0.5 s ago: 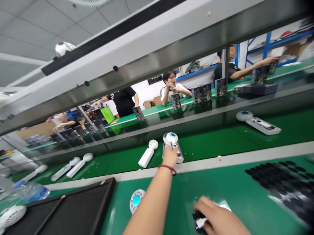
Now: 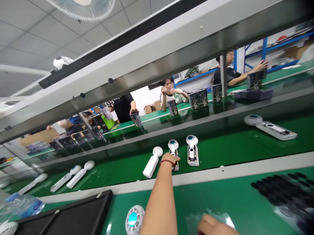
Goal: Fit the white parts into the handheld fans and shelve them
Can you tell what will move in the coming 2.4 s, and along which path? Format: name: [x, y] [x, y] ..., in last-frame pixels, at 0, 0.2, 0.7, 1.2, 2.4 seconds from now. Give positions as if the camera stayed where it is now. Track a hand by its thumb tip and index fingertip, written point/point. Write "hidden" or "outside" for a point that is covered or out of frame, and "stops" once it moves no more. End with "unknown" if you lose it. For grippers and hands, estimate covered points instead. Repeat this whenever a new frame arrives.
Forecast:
white handheld fan: [174, 153] [178, 153] [187, 228] outside outside
short white USB cable: outside outside [220, 229] outside outside

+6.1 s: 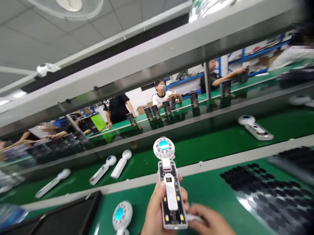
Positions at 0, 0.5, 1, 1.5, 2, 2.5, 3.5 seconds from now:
white handheld fan: [169, 185] outside outside outside outside outside outside
short white USB cable: [193, 217] outside outside outside outside outside hidden
left hand: [164, 180]/[180, 178] [169, 228]/[183, 221] [174, 232]/[184, 225] [175, 229]/[183, 225] [178, 232]/[187, 230] [176, 231]/[183, 226] [173, 228]/[187, 230]
right hand: [185, 213]/[187, 218] [190, 233]/outside outside outside outside outside outside

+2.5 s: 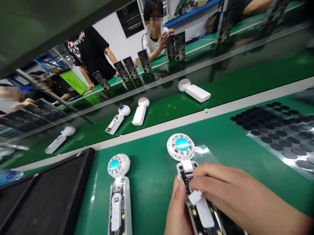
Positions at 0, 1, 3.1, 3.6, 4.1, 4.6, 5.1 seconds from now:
white handheld fan: [192, 186] [188, 184] [102, 91] [134, 77] stops
white handheld fan: [141, 112] [141, 112] [141, 112] [191, 86] [165, 89] [156, 157] [179, 158]
short white USB cable: [196, 197] hidden hidden hidden [201, 185] [198, 183] [199, 158]
clear sheet of black round stickers: hidden hidden hidden hidden [212, 180] [210, 194] [210, 194]
left hand: [183, 176]/[190, 170] [179, 173]/[191, 171] [124, 111]/[126, 115] [188, 90]/[181, 91] [165, 106]/[169, 103] [148, 152]/[172, 155] [165, 155]/[192, 158]
right hand: [202, 187]/[194, 195] [213, 213]/[195, 205] unknown

